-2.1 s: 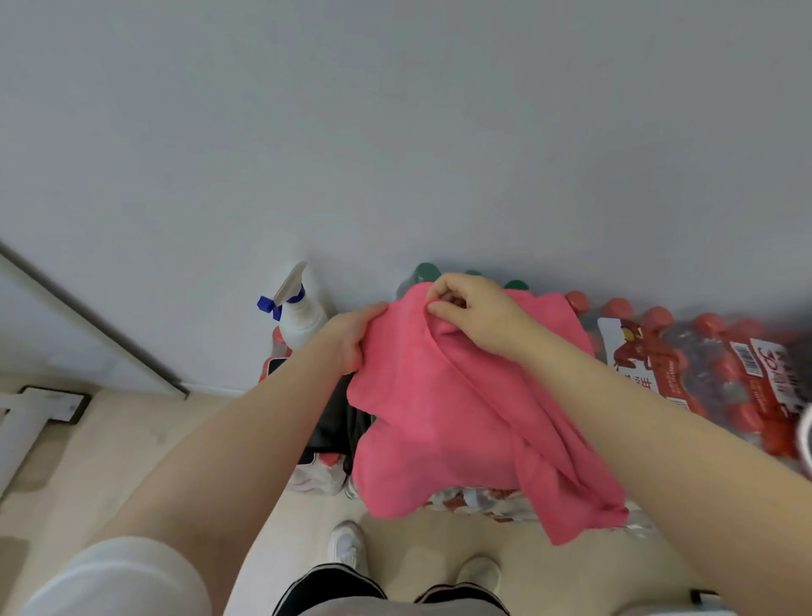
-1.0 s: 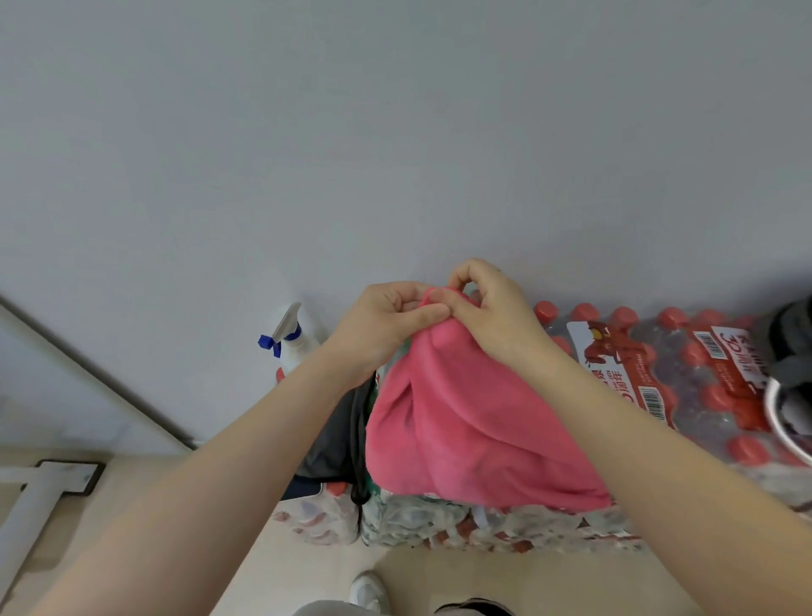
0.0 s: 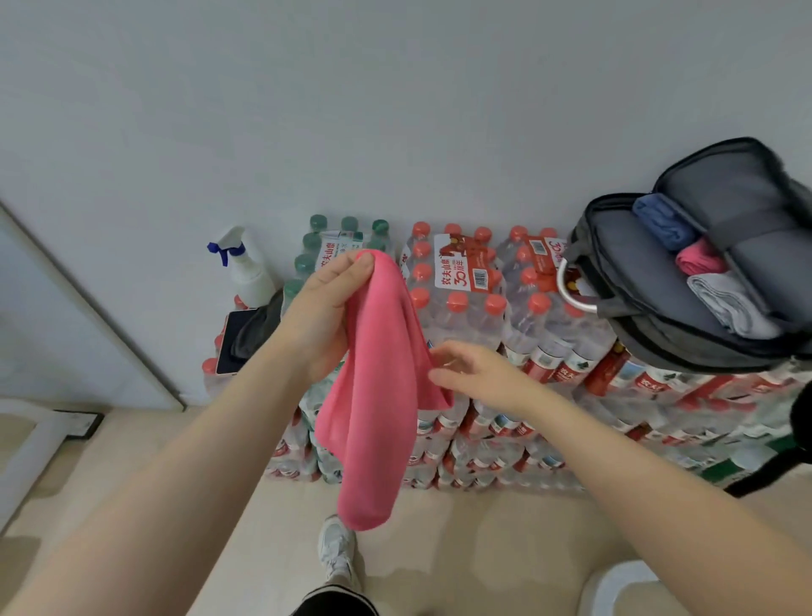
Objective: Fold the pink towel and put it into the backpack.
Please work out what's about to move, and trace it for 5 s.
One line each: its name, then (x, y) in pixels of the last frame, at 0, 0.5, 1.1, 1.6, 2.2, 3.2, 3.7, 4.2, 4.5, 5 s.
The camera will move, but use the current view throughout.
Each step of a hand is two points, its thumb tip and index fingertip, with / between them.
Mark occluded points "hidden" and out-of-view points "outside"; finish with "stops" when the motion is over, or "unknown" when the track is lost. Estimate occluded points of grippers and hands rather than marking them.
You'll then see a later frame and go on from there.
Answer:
pink towel: (381, 387) (419, 358) (418, 278) (415, 277) (406, 264) (409, 266) (411, 264) (416, 268) (417, 267) (424, 274)
left hand: (375, 257)/(389, 265) (327, 264)/(341, 268) (335, 193)/(339, 196) (346, 200)/(347, 199) (338, 273)/(332, 283) (317, 279)/(313, 289) (338, 301)/(336, 313) (331, 303)/(320, 313) (326, 303)/(321, 303) (333, 308)/(338, 299)
right hand: (425, 373)/(417, 363) (531, 312)/(522, 311) (505, 203)/(500, 206) (482, 205)/(488, 206) (428, 263)/(423, 265) (442, 283)/(436, 280) (494, 302)/(504, 303) (499, 320)/(508, 317) (504, 321)/(505, 317) (521, 302)/(521, 296)

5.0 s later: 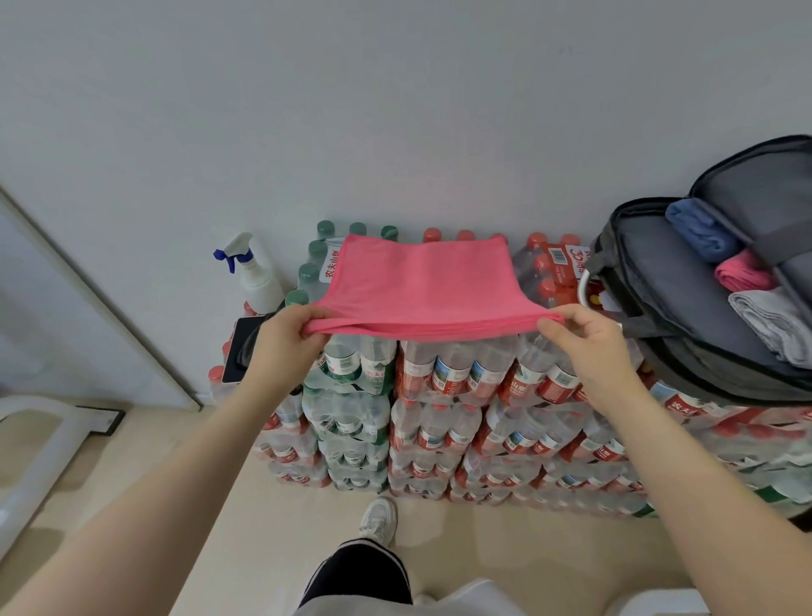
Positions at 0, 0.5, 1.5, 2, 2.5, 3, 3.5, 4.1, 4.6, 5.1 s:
pink towel: (428, 290) (432, 279) (427, 279) (425, 271) (435, 273) (462, 260) (443, 266) (430, 268) (435, 261) (481, 260)
left hand: (331, 325)/(337, 315) (352, 241)/(357, 253) (360, 228)/(349, 230) (412, 254)/(402, 232) (445, 271)/(439, 237) (507, 274)/(500, 243) (444, 241)/(461, 243) (424, 241)/(404, 246) (420, 225)/(425, 230) (485, 252)/(492, 256)
right hand: (535, 322)/(535, 316) (531, 242)/(521, 251) (499, 235)/(511, 244) (435, 255)/(445, 235) (499, 267)/(513, 273) (524, 227)/(530, 237) (455, 250)/(454, 257) (446, 252)/(453, 229) (449, 268)/(466, 262) (500, 240)/(493, 241)

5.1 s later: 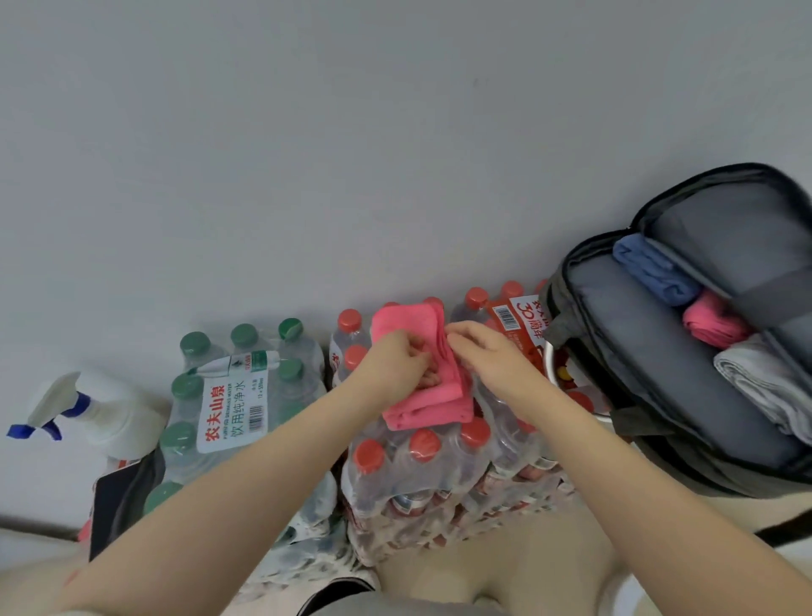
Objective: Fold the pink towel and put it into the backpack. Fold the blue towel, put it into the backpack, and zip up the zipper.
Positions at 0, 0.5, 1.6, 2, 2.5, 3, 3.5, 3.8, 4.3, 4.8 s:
pink towel: (425, 362) (424, 367) (484, 317) (614, 330) (693, 326) (744, 338) (709, 299) (734, 306) (718, 312) hidden
gray backpack: (698, 330) (698, 330) (698, 330) (698, 330) (783, 356) outside outside (798, 350) outside hidden
left hand: (427, 351)/(437, 354) (442, 430)/(433, 326) (489, 330)/(497, 278) (612, 298)/(560, 229) (669, 297)/(609, 258) (744, 393)/(724, 325) (730, 330)/(724, 285) (747, 352)/(699, 297) (533, 361)/(514, 313) outside
right hand: (445, 335)/(434, 331) (439, 395)/(429, 337) (506, 312)/(513, 280) (634, 283)/(650, 258) (779, 317)/(767, 254) outside/(785, 281) outside/(791, 260) (755, 320)/(755, 283) (555, 334)/(554, 310) outside

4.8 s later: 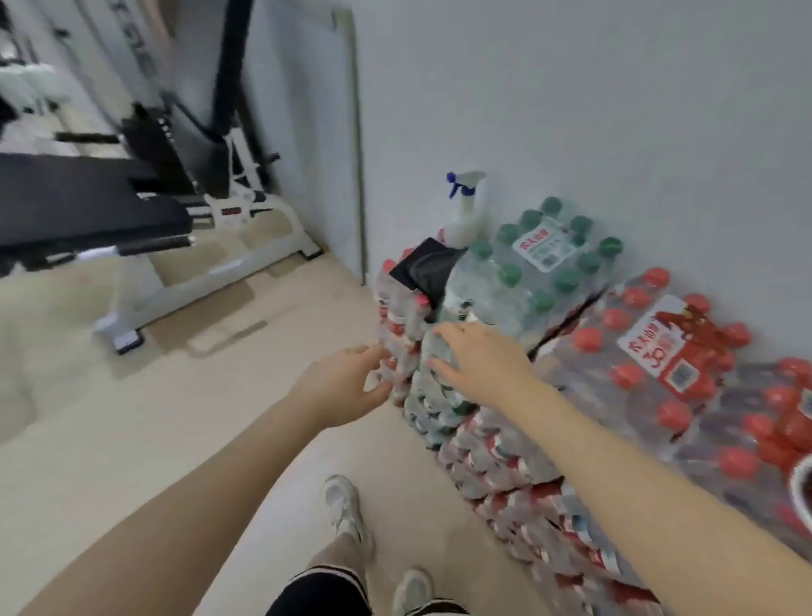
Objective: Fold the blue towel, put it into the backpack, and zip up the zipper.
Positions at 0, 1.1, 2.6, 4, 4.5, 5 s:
left hand: (394, 373)/(395, 341) outside outside outside outside outside
right hand: (424, 346)/(432, 320) outside outside outside outside outside

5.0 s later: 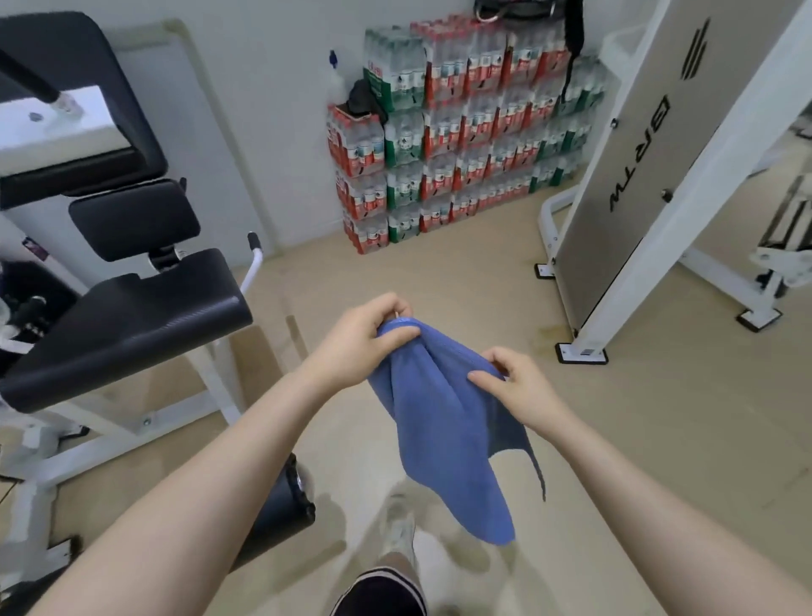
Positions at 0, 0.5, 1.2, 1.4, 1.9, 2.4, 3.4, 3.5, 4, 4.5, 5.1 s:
blue towel: (447, 419) (437, 196) (478, 92) (482, 54) (448, 2) (418, 23) (406, 8) (406, 12) (412, 38) (419, 34) (423, 30)
left hand: (416, 322)/(411, 327) (423, 165)/(421, 170) (455, 62)/(459, 63) (458, 35)/(462, 33) outside outside outside (368, 2)/(369, 0) (431, 21)/(429, 22) (443, 21)/(434, 17) (451, 28)/(436, 17)
right hand: (470, 375)/(479, 383) (479, 179)/(471, 187) (500, 59)/(497, 62) (501, 29)/(499, 31) outside outside outside outside (444, 25)/(448, 21) (457, 5)/(458, 6) outside

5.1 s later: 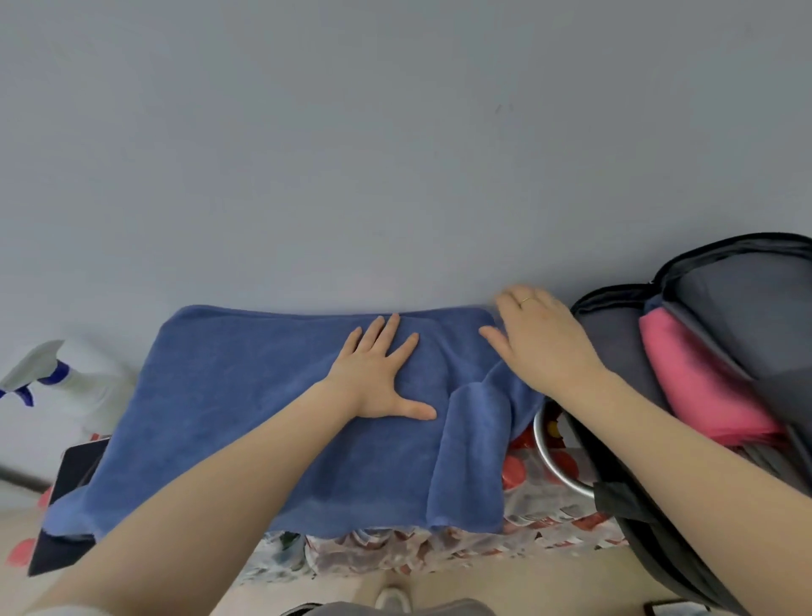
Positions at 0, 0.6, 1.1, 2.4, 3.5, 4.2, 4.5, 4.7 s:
blue towel: (317, 413) (310, 417) (212, 431) (111, 437) outside outside (293, 504) (303, 442)
left hand: (433, 410)/(418, 328) (431, 401)/(415, 329) (124, 345)/(146, 337) (108, 287)/(152, 306) unknown
right hand: (483, 320)/(503, 306) (461, 271)/(447, 261) (192, 297)/(157, 300) (99, 305)/(110, 302) outside (519, 519)/(525, 512) (461, 364)/(471, 363) (442, 308)/(448, 312)

